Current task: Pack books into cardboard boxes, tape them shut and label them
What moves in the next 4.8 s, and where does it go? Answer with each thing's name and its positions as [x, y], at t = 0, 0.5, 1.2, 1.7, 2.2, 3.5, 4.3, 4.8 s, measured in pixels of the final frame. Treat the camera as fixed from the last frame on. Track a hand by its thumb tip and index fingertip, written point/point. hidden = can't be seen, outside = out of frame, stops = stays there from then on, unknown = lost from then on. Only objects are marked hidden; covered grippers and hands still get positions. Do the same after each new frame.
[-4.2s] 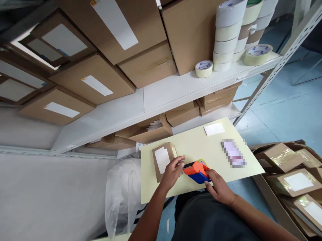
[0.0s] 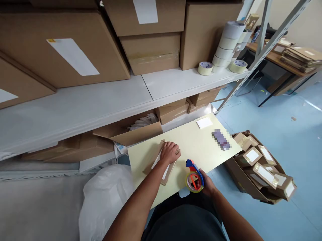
orange and blue tape dispenser: [194, 177] [195, 173] [203, 178] [200, 169] [201, 178] [207, 171] [202, 164] [198, 182]
small taped cardboard box: [162, 163] [163, 156] [169, 158] [167, 151] [166, 155] [164, 151] [169, 148] [167, 150]
left hand: [179, 152]/[178, 150] [166, 138]/[165, 137] [183, 166]/[182, 151] [182, 158]/[181, 144] [182, 167]/[185, 160] [171, 167]/[180, 154] [181, 140]/[176, 135] [173, 132]/[166, 133]
right hand: [198, 168]/[192, 173] [197, 164]/[192, 171] [202, 167]/[197, 171] [200, 160]/[196, 165] [200, 168]/[197, 171] [208, 162]/[204, 166] [205, 157]/[201, 160] [200, 173]/[196, 178]

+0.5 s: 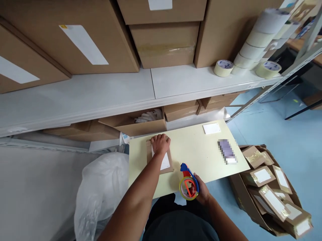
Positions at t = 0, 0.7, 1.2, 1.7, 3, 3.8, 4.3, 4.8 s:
orange and blue tape dispenser: [189, 183] [195, 190] [194, 180] [194, 189] [202, 183] [198, 174] [190, 193] [187, 192]
small taped cardboard box: [160, 157] [166, 160] [166, 153] [165, 156] [163, 152] [170, 150] [167, 151] [166, 156]
left hand: [166, 138]/[166, 137] [177, 172]/[179, 156] [178, 163]/[180, 149] [176, 173]/[181, 165] [165, 171]/[177, 159] [182, 144]/[177, 137] [175, 134]/[167, 134] [173, 137]/[167, 137]
right hand: [193, 174]/[186, 179] [198, 178]/[192, 181] [197, 170]/[192, 175] [196, 178]/[191, 181] [206, 174]/[201, 177] [203, 168]/[198, 169] [194, 184]/[189, 188] [186, 178]/[184, 185]

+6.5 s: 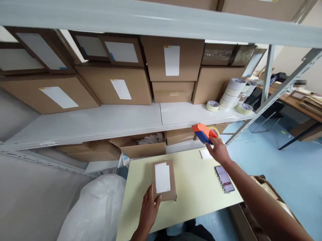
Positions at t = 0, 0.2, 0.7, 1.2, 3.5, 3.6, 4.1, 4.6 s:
orange and blue tape dispenser: [205, 134] [198, 109] [192, 108] stops
small taped cardboard box: [164, 180] [163, 180] [164, 182] [174, 181] [178, 174] [177, 176] [181, 174] [181, 174]
left hand: [158, 195]/[153, 183] [158, 195]/[151, 185] [155, 196]/[151, 190] [164, 193]/[165, 183] unknown
right hand: [206, 143]/[206, 140] [200, 118]/[200, 116] [194, 125]/[195, 119] [182, 192]/[169, 199] [186, 173]/[184, 172] [189, 170]/[187, 170] [206, 157]/[207, 149] [206, 157]/[205, 152]

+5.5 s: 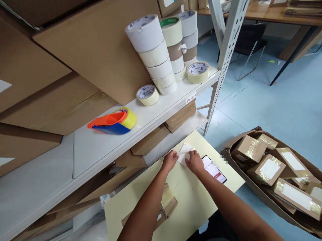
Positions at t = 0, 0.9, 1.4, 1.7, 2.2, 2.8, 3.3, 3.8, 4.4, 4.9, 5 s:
white adhesive label: [185, 154] [169, 157] [168, 158] [169, 160] [170, 162] [114, 227] hidden hidden hidden hidden hidden
left hand: [178, 155]/[177, 156] [164, 159]/[164, 164] [166, 158]/[165, 165] [164, 160]/[164, 166] [164, 166]/[165, 171] [133, 226]/[134, 228] outside outside outside outside outside
right hand: [187, 158]/[188, 154] [186, 156]/[179, 156] [181, 157]/[175, 148] [179, 151]/[175, 149] [175, 149]/[174, 147] [161, 167]/[160, 174] outside outside outside outside outside

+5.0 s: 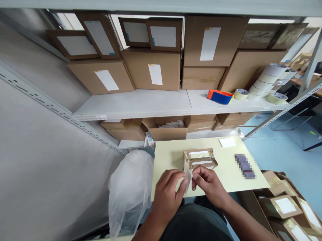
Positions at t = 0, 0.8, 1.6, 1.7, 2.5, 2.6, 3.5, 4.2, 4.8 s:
white adhesive label: [187, 178] [152, 168] [143, 186] [143, 184] [206, 168] [205, 167] [199, 157] stops
left hand: [183, 178]/[186, 175] [141, 169]/[140, 172] [131, 190]/[133, 195] [134, 187]/[137, 191] [193, 169]/[191, 166] [196, 166]/[194, 171] [192, 157]/[193, 162] [192, 159]/[193, 162] [193, 162]/[194, 155]
right hand: [193, 173]/[194, 181] [202, 160]/[202, 167] unknown

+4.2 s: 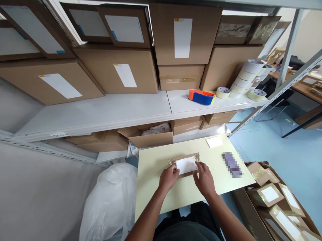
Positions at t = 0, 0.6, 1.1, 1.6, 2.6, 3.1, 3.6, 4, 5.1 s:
small taped cardboard box: [185, 165] [185, 165] [185, 165] [183, 164] [178, 162] [215, 172] [282, 198] [299, 219] [308, 173]
white adhesive label: [186, 165] [184, 164] [184, 165] [183, 161] [179, 161] [214, 171] [285, 200] [303, 220] [314, 171]
left hand: [178, 170]/[179, 172] [178, 172]/[179, 164] [185, 177]/[188, 164] [184, 176]/[188, 163] unknown
right hand: [196, 171]/[193, 161] [182, 177]/[183, 163] [190, 176]/[191, 160] [187, 176]/[184, 162] [191, 166]/[198, 160] [221, 192]/[219, 184] outside/[319, 218] outside unknown

